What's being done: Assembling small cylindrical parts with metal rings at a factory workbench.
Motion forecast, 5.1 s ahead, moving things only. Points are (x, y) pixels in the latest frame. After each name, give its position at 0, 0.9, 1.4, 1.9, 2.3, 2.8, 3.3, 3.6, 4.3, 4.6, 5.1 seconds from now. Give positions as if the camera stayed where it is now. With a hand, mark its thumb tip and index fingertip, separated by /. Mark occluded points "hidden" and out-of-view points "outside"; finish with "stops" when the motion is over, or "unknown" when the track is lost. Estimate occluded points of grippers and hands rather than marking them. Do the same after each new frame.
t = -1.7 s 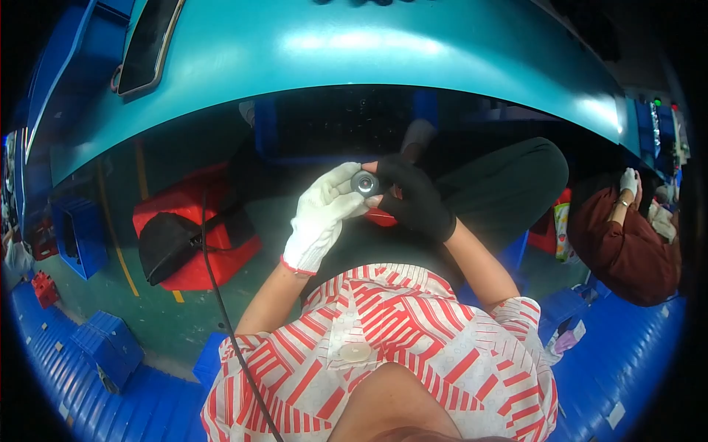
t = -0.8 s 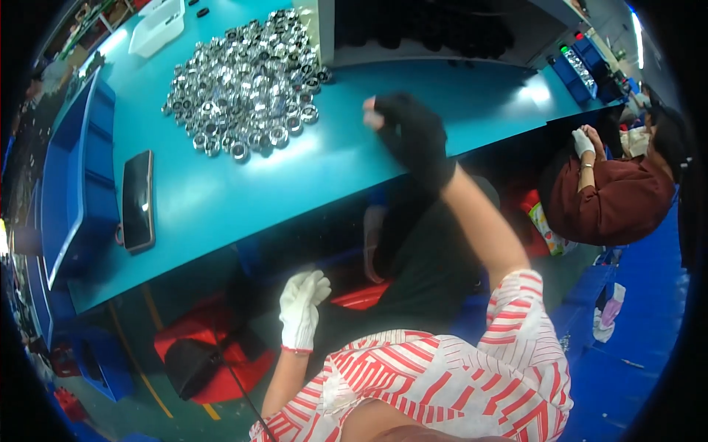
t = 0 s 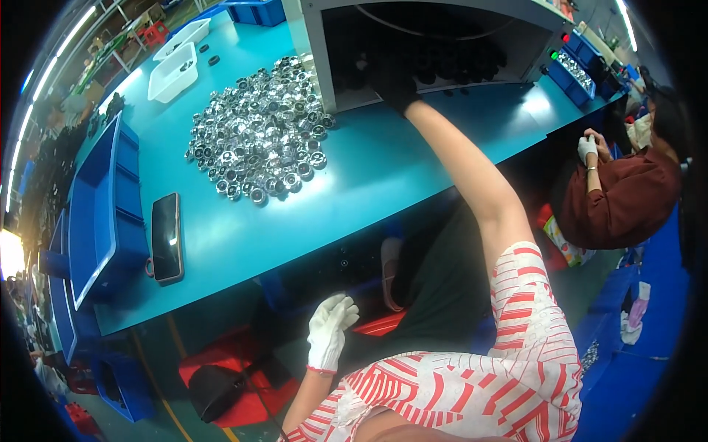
black rubber ring: hidden (349, 306) (348, 305) (341, 306) (336, 299) (341, 303) (341, 312) (349, 315) (340, 307) (333, 302) (341, 311)
chrome metal insert: (317, 160) (317, 160) (317, 160) (317, 160) (325, 164) (344, 304) (343, 313) (351, 317) (336, 307) (332, 304) hidden
left hand: (341, 302)/(342, 294) (340, 313)/(340, 299) (340, 312)/(338, 297) (334, 309)/(334, 295) (333, 302)/(332, 286) (344, 312)/(337, 292) (353, 316)/(335, 297) (357, 320)/(340, 301) (344, 309)/(340, 295) (337, 307)/(337, 294) (348, 309)/(341, 299)
right hand: (357, 65)/(366, 52) (359, 319)/(347, 291) (359, 317)/(347, 290) (347, 191)/(342, 176) (336, 169)/(331, 150) (359, 310)/(348, 298) (354, 318)/(345, 299) (359, 317)/(350, 302) (355, 309)/(341, 295) (352, 309)/(334, 292) (354, 318)/(341, 300)

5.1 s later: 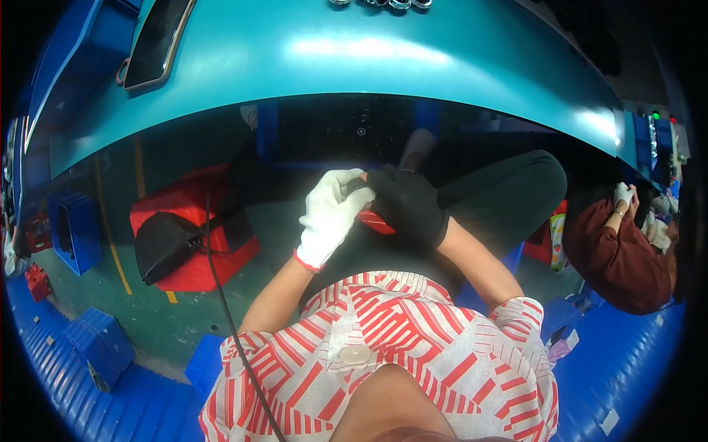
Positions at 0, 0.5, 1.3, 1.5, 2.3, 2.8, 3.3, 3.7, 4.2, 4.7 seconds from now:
black rubber ring: (356, 188) (360, 187) (357, 195) (365, 189) (365, 190) (361, 193) (367, 192) (366, 193) (323, 169) hidden
left hand: (366, 189)/(360, 172) (369, 194)/(364, 167) (363, 201)/(352, 163) (369, 199)/(360, 165) (371, 198)/(363, 168) (367, 200)/(359, 167) (369, 206)/(356, 166) (363, 207)/(348, 167) (329, 182)/(324, 165) (342, 176)/(335, 157)
right hand: (369, 202)/(365, 175) (370, 204)/(367, 174) (373, 209)/(367, 184) (370, 208)/(369, 180) (370, 209)/(370, 178) (373, 208)/(370, 186) (378, 213)/(373, 179) (376, 210)/(373, 180) (461, 100)/(470, 84) outside

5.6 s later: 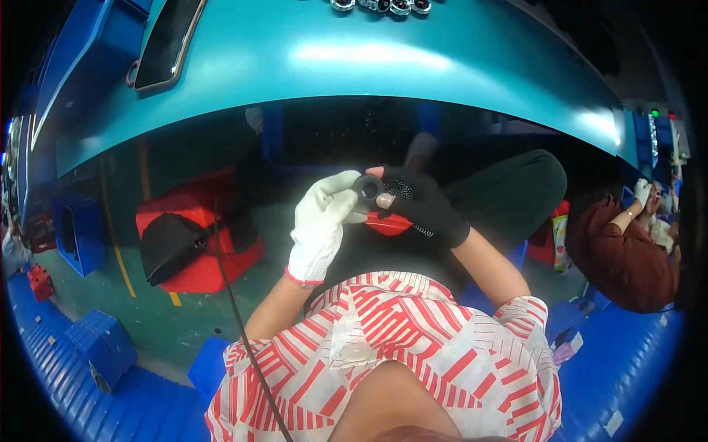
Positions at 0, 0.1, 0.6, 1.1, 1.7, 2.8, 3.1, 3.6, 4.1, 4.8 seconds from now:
black rubber ring: (368, 189) (367, 192) (365, 192) (367, 190) (359, 182) (355, 172) (361, 182) (357, 192) (355, 191) (357, 185)
chrome metal insert: (421, 6) (421, 6) (421, 6) (421, 6) (423, 4) (366, 173) (371, 185) (363, 196) (356, 193) hidden
left hand: (350, 191)/(355, 176) (348, 193)/(352, 178) (361, 204)/(358, 173) (363, 200)/(361, 171) (353, 188)/(353, 167) (353, 183)/(352, 159) (365, 194)/(359, 165) (372, 204)/(353, 163) (362, 194)/(356, 173) (361, 190)/(359, 172)
right hand: (383, 201)/(371, 173) (381, 201)/(370, 175) (377, 207)/(373, 179) (377, 207)/(376, 177) (424, 22)/(426, 3) (384, 174)/(382, 145) (380, 196)/(378, 178) (375, 202)/(369, 179) stops

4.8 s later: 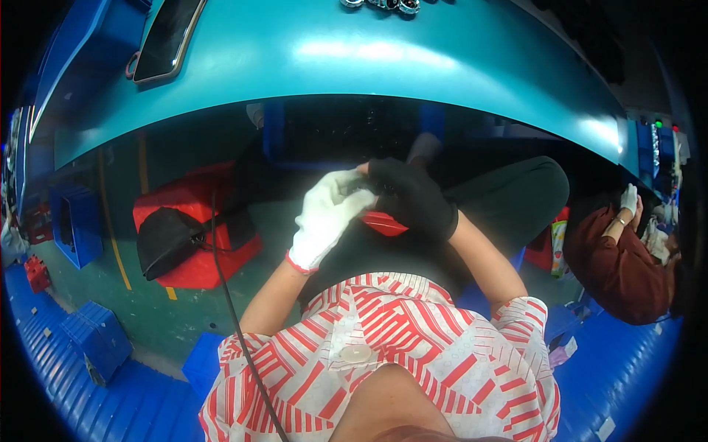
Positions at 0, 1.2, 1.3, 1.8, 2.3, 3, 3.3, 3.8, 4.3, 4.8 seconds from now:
black rubber ring: (358, 186) (354, 191) (354, 191) (357, 194) (360, 193) (363, 199) (368, 194) (369, 192) (371, 196) (340, 173)
chrome metal insert: hidden (357, 192) (357, 192) hidden hidden (364, 200) (368, 195) (369, 192) (371, 196) hidden
left hand: (362, 190)/(360, 172) (366, 195)/(358, 169) (366, 195)/(356, 169) (365, 201)/(356, 169) (368, 199)/(360, 169) (373, 203)/(363, 171) (370, 203)/(359, 168) (368, 198)/(363, 170) (364, 205)/(360, 177) (327, 180)/(330, 169)
right hand: (371, 204)/(367, 176) (365, 208)/(365, 181) (365, 209)/(364, 183) (371, 217)/(366, 185) (370, 209)/(367, 184) (372, 209)/(368, 185) (376, 213)/(373, 185) (367, 209)/(368, 181) (384, 183)/(380, 207) (377, 164)/(362, 164)

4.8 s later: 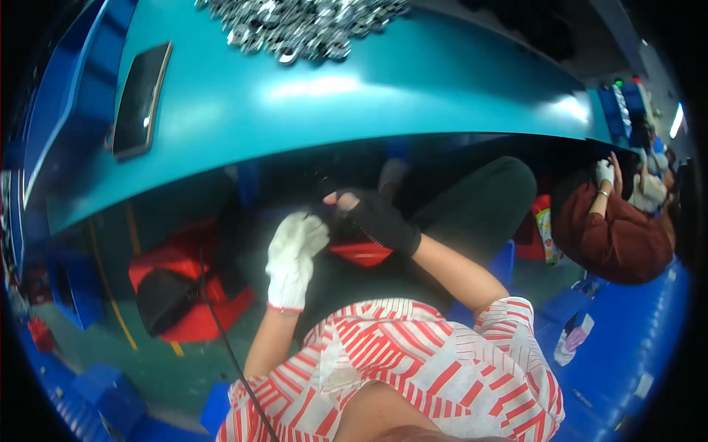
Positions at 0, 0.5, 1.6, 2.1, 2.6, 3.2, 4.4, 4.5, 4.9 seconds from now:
chrome metal insert: (338, 50) (338, 50) (338, 50) (338, 50) (338, 50) (372, 56) (335, 238) (337, 237) hidden
left hand: (301, 223)/(304, 211) (314, 218)/(317, 207) (334, 241)/(330, 211) (329, 237)/(326, 210) (325, 229)/(324, 210) (320, 226)/(321, 208) (345, 242)/(319, 205) (344, 242)/(319, 206) (337, 239)/(324, 219)
right hand: (343, 201)/(331, 203) outside (347, 242)/(342, 220) (345, 240)/(341, 211) (368, 93)/(368, 72) (374, 53)/(381, 48) (345, 241)/(334, 216) (348, 237)/(338, 218) (344, 238)/(340, 225)

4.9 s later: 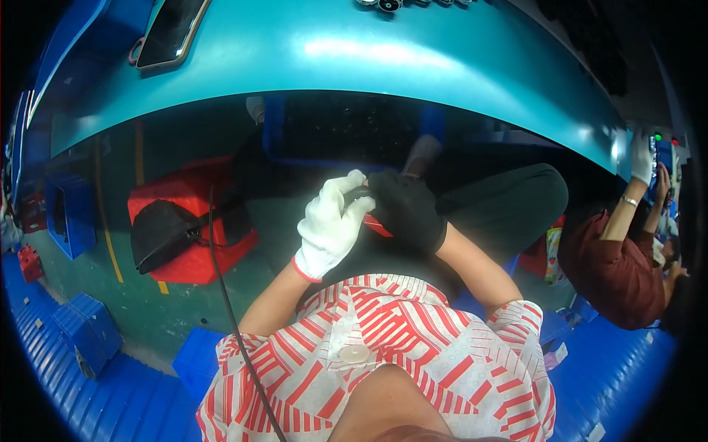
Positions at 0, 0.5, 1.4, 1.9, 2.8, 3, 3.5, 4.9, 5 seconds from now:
right hand: (371, 201)/(370, 186) (371, 201)/(371, 177) (365, 213)/(362, 186) (368, 209)/(371, 180) (369, 215)/(369, 190) (367, 216)/(368, 190) (369, 217)/(367, 196) (383, 185)/(377, 207) (385, 181)/(376, 201)

